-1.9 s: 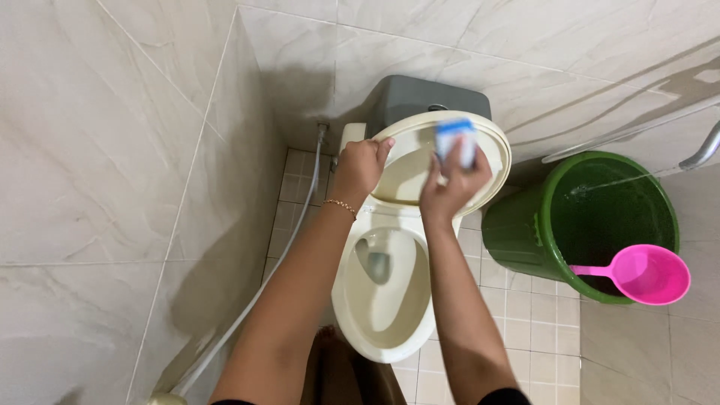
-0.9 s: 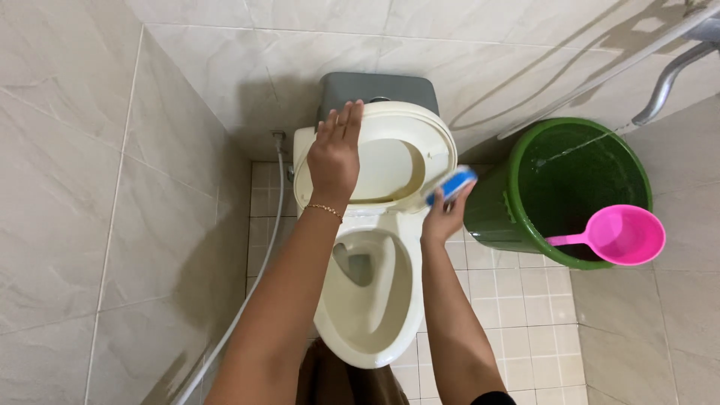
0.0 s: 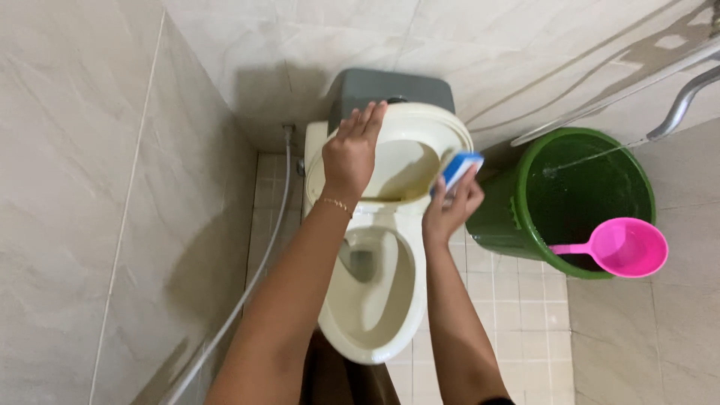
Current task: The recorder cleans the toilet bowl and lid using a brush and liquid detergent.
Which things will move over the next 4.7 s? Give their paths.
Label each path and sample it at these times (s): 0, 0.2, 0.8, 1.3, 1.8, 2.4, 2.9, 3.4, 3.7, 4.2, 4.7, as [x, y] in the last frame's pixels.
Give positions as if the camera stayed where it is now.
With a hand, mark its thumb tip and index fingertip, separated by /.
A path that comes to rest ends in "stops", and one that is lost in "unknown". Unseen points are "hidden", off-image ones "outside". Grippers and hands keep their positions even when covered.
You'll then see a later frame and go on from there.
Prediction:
blue and white scrub brush: [458, 172] [449, 166] [438, 160] [438, 183] [437, 174] [458, 181] [455, 193] [445, 218] [409, 221] [449, 220] [431, 217]
cream toilet seat ring: [391, 166] [394, 161] [401, 157] [397, 153] [393, 149] [404, 159] [415, 157] [419, 154] stops
cream toilet lid: [394, 159] [396, 154] [403, 149] [399, 146] [396, 142] [406, 151] [417, 149] [421, 148] [422, 146] [417, 146] [417, 143]
left hand: [362, 121]/[380, 94] [367, 121]/[383, 94] [374, 119]/[389, 91] [373, 118]/[390, 89] [372, 116]/[389, 87] [383, 114]/[396, 90] [395, 112]/[406, 92] [392, 123]/[417, 98] [400, 123]/[423, 100] [397, 123]/[420, 101] [404, 122]/[424, 100]
right hand: [433, 181]/[467, 163] [428, 177]/[462, 156] [420, 172]/[454, 151] [441, 184]/[461, 175] [438, 174]/[471, 166] [458, 183]/[467, 176] [451, 188]/[486, 184] [447, 212]/[462, 217] [417, 218]/[425, 217] [439, 212]/[460, 217] [435, 209]/[453, 215]

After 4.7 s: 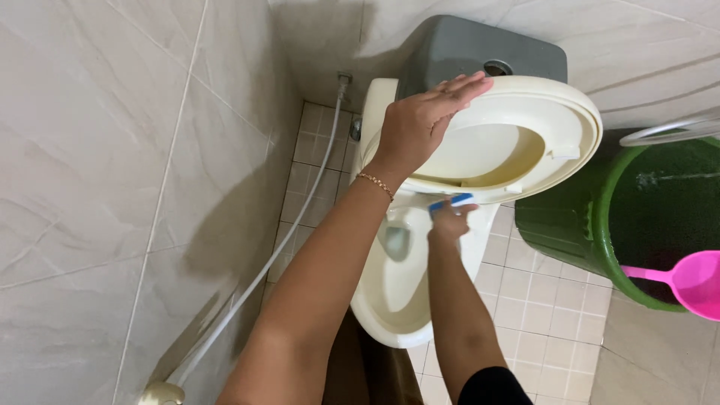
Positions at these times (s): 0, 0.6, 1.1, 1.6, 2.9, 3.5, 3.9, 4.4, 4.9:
blue and white scrub brush: [451, 204] [472, 206] [445, 203] [429, 194] [405, 176] [428, 172] [413, 164] [432, 188] [588, 142]
cream toilet seat ring: [484, 147] [478, 148] [479, 149] [524, 83] [524, 83] [524, 83] [524, 83] [524, 83] [497, 180]
cream toilet lid: [486, 141] [480, 141] [481, 142] [528, 74] [528, 74] [528, 74] [528, 74] [528, 74] [533, 183]
left hand: [456, 105]/[488, 82] [458, 106]/[485, 83] [427, 105]/[470, 80] [383, 174]/[394, 144] [373, 182]/[377, 145] [368, 178]/[368, 139] [370, 177]/[368, 139] [407, 211]/[382, 158] [473, 143]/[482, 87]
right hand: [457, 196]/[474, 204] [469, 204]/[499, 215] [447, 194]/[464, 206] [427, 191]/[451, 201] [414, 174]/[422, 172] [437, 170]/[431, 167] [423, 160]/[411, 160] [441, 187]/[452, 179] [591, 150]/[614, 119]

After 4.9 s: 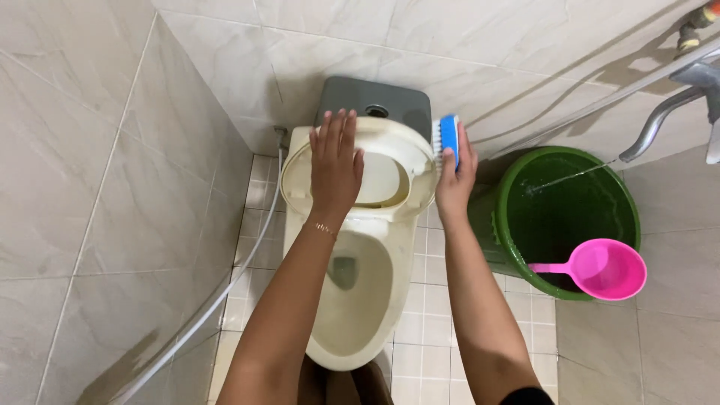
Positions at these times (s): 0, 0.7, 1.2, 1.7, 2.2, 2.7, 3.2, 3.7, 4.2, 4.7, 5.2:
blue and white scrub brush: [447, 143] [485, 130] [502, 151] [473, 192] [440, 237] [430, 263] [410, 281] [426, 258] [435, 223] [417, 211] [438, 210]
cream toilet seat ring: [362, 172] [376, 148] [400, 118] [392, 158] [377, 242] [378, 248] [378, 240] stops
cream toilet lid: [367, 168] [379, 141] [404, 112] [424, 140] stops
left hand: [360, 151]/[350, 111] [367, 173]/[366, 130] [392, 120]/[403, 64] [383, 139]/[390, 121] [361, 291]/[368, 270] [349, 312]/[352, 307] [339, 311]/[345, 295] [336, 306]/[340, 287] [333, 310]/[340, 289] [348, 300]/[344, 274] [339, 269]/[345, 246]
right hand: [447, 148]/[461, 125] [489, 135]/[510, 112] [506, 155]/[525, 132] [478, 194]/[491, 176] [439, 237]/[453, 223] [422, 265]/[444, 251] [403, 292]/[421, 270] [420, 269]/[434, 247] [432, 242]/[441, 220] [418, 225]/[425, 212] [431, 220]/[445, 200]

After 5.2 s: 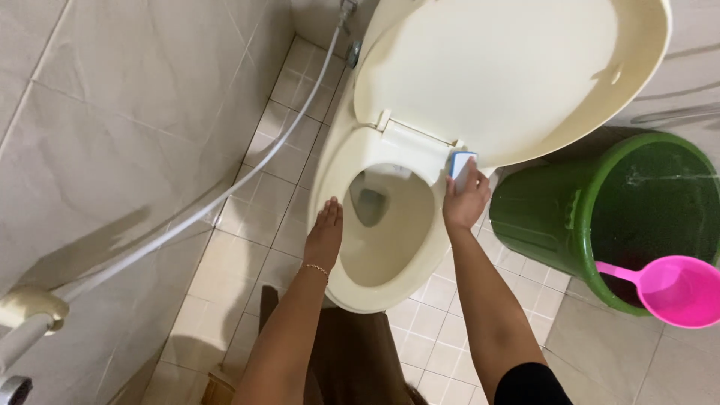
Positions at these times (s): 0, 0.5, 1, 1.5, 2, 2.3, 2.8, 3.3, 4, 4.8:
blue and white scrub brush: [461, 169] [410, 127] [359, 163] [359, 207] [350, 249] [349, 273] [376, 268] [432, 212] [430, 162] [394, 139]
left hand: [329, 231]/[338, 203] [333, 238]/[346, 217] [339, 242]/[349, 221] [325, 241]/[330, 221] [330, 232]/[323, 205] [320, 232]/[325, 209] [313, 252]/[313, 218] [317, 260]/[313, 213] [311, 274]/[309, 225] [311, 259]/[312, 217]
right hand: [449, 181]/[472, 157] [401, 146]/[413, 117] [365, 178]/[362, 154] [366, 220]/[358, 196] [356, 267]/[349, 249] [355, 289]/[346, 264] [373, 281]/[382, 257] [424, 229]/[435, 209] [416, 178]/[435, 158] [380, 152]/[386, 133]

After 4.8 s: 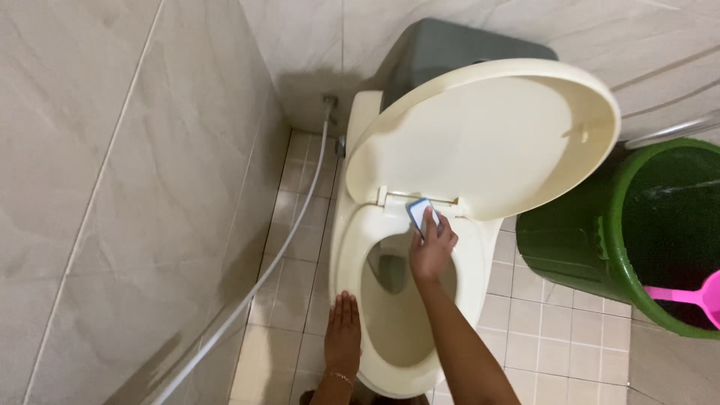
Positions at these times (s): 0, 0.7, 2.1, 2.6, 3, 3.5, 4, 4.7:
blue and white scrub brush: [422, 216] [352, 219] [486, 257] [476, 251] [404, 205] [455, 212] [385, 207] [365, 181]
left hand: [354, 340]/[351, 297] [361, 334]/[356, 294] [347, 322]/[350, 292] [349, 325]/[351, 296] [349, 323]/[352, 295] [353, 323]/[359, 296] [366, 332]/[366, 296] [370, 325]/[365, 290]
right hand: [409, 230]/[413, 212] [353, 236]/[344, 221] [483, 269]/[495, 246] [468, 266]/[482, 244] [413, 219]/[404, 198] [451, 229]/[448, 203] [376, 210]/[398, 191] [366, 173]/[371, 168]

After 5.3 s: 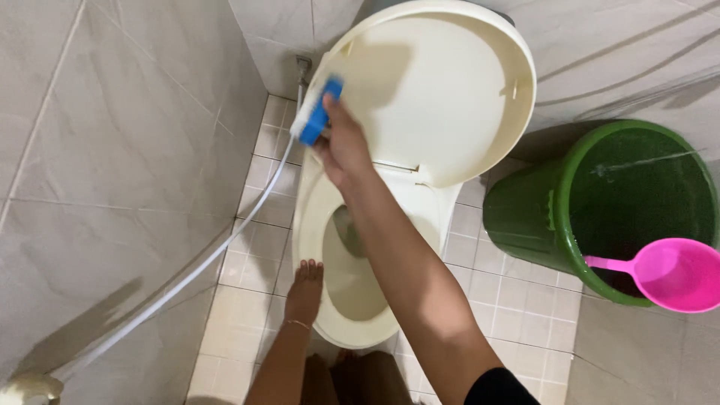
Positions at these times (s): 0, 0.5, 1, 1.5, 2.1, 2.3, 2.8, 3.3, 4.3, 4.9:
blue and white scrub brush: [317, 110] [339, 88] [448, 55] [470, 95] [452, 95] [409, 154] [399, 134] [402, 74] [405, 121] [431, 152]
cream toilet lid: [421, 96] [421, 96] [410, 107] [407, 101] [398, 110] [415, 107] [419, 111] [411, 118] [436, 129] [454, 112]
left hand: [314, 289]/[317, 262] [296, 64]/[291, 29] [331, 47]/[350, 19] [340, 39]/[352, 14] [347, 42]/[353, 24] [350, 40]/[359, 30] [366, 48]/[372, 26] [356, 59]/[366, 31] [361, 70]/[378, 32] [360, 51]/[358, 50]
right hand: [332, 103]/[321, 106] [329, 106]/[366, 75] [446, 78]/[441, 44] [471, 118]/[461, 97] [450, 112]/[433, 99] [412, 165]/[386, 158] [406, 151]/[380, 142] [418, 103]/[425, 80] [421, 138]/[397, 120] [420, 149]/[467, 161]

